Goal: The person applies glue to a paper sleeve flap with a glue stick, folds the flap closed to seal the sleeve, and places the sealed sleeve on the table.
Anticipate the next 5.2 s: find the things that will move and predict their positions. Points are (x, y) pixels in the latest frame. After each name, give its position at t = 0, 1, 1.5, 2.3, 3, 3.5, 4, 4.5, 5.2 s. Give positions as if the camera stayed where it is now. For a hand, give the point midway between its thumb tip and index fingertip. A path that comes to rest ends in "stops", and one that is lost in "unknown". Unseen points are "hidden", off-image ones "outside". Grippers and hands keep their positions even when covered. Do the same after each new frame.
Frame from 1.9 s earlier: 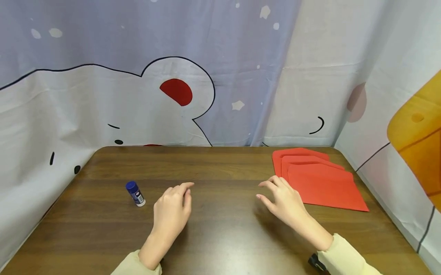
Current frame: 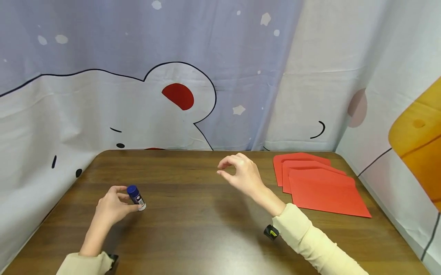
blue and white glue stick: (139, 201) (143, 198) (164, 190) (188, 195) (197, 197) (200, 201) (202, 201) (203, 202) (209, 200)
blue glue stick cap: (132, 190) (139, 187) (168, 178) (203, 185) (214, 191) (217, 194) (218, 195) (220, 195) (224, 197)
left hand: (134, 196) (145, 198) (166, 192) (193, 194) (198, 197) (201, 199) (202, 200) (203, 203) (205, 196)
right hand: (219, 170) (208, 174) (203, 174) (207, 178) (213, 190) (215, 192) (216, 192) (217, 192) (221, 195)

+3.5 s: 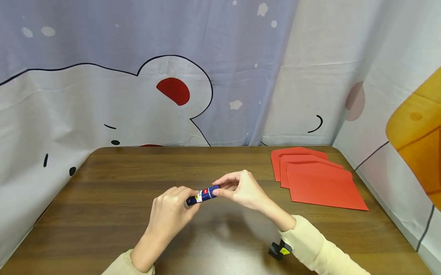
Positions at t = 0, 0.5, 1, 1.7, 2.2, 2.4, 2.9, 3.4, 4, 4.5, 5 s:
blue and white glue stick: (197, 199) (199, 199) (201, 200) (206, 198) (208, 199) (208, 199) (211, 203) (209, 210) (212, 199) (218, 201) (218, 207)
blue glue stick cap: (214, 191) (216, 192) (218, 192) (222, 194) (223, 197) (223, 198) (226, 201) (227, 206) (228, 191) (235, 189) (237, 196)
left hand: (198, 197) (199, 197) (201, 200) (203, 193) (203, 193) (203, 193) (206, 197) (209, 210) (208, 194) (216, 196) (224, 205)
right hand: (213, 189) (214, 189) (214, 189) (219, 192) (221, 197) (220, 199) (221, 203) (223, 208) (230, 184) (233, 181) (237, 189)

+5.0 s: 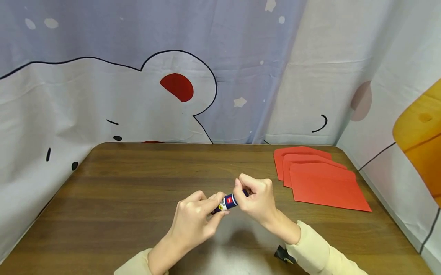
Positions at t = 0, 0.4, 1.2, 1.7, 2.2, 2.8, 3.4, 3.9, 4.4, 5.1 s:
blue and white glue stick: (222, 205) (222, 213) (223, 204) (226, 210) (227, 214) (224, 220) (222, 225) (221, 221) (220, 218) (215, 220)
blue glue stick cap: (240, 196) (243, 205) (241, 200) (245, 209) (247, 214) (247, 220) (249, 225) (249, 220) (248, 216) (242, 218)
left hand: (227, 204) (229, 212) (223, 202) (226, 210) (227, 215) (227, 222) (226, 227) (225, 223) (225, 220) (220, 221)
right hand: (241, 188) (243, 198) (236, 201) (237, 209) (239, 214) (240, 221) (240, 227) (241, 222) (243, 217) (238, 219)

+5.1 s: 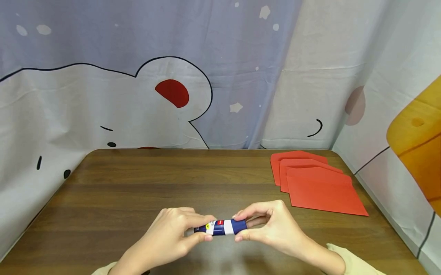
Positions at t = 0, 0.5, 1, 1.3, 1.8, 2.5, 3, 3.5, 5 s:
blue and white glue stick: (212, 228) (199, 218) (191, 203) (190, 199) (187, 199) (182, 197) (184, 197) (187, 194) (215, 184)
blue glue stick cap: (239, 225) (245, 207) (228, 188) (216, 195) (204, 208) (197, 217) stops
left hand: (217, 228) (202, 219) (196, 204) (192, 195) (189, 195) (186, 193) (188, 193) (191, 191) (215, 182)
right hand: (235, 226) (241, 208) (224, 187) (213, 192) (200, 206) (193, 219) (194, 218) (195, 215) (229, 193)

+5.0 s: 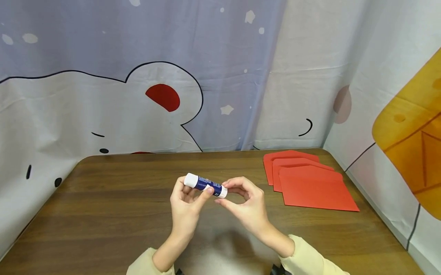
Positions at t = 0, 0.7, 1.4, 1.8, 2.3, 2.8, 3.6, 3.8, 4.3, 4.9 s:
blue and white glue stick: (206, 186) (216, 190) (221, 191) (228, 193) (233, 197) (229, 191) (228, 196) (227, 191) (229, 192) (243, 186)
left hand: (206, 183) (217, 188) (221, 189) (227, 192) (232, 195) (229, 190) (229, 190) (227, 187) (229, 189) (243, 184)
right hand: (220, 193) (228, 197) (234, 196) (241, 199) (243, 206) (241, 199) (240, 201) (239, 198) (241, 199) (251, 192)

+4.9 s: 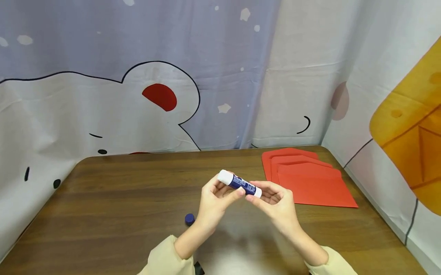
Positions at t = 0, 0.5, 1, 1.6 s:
blue and white glue stick: (240, 184) (261, 173) (280, 168) (299, 174)
left hand: (240, 182) (259, 171) (267, 166) (277, 163)
right hand: (248, 190) (270, 179) (291, 175) (309, 178)

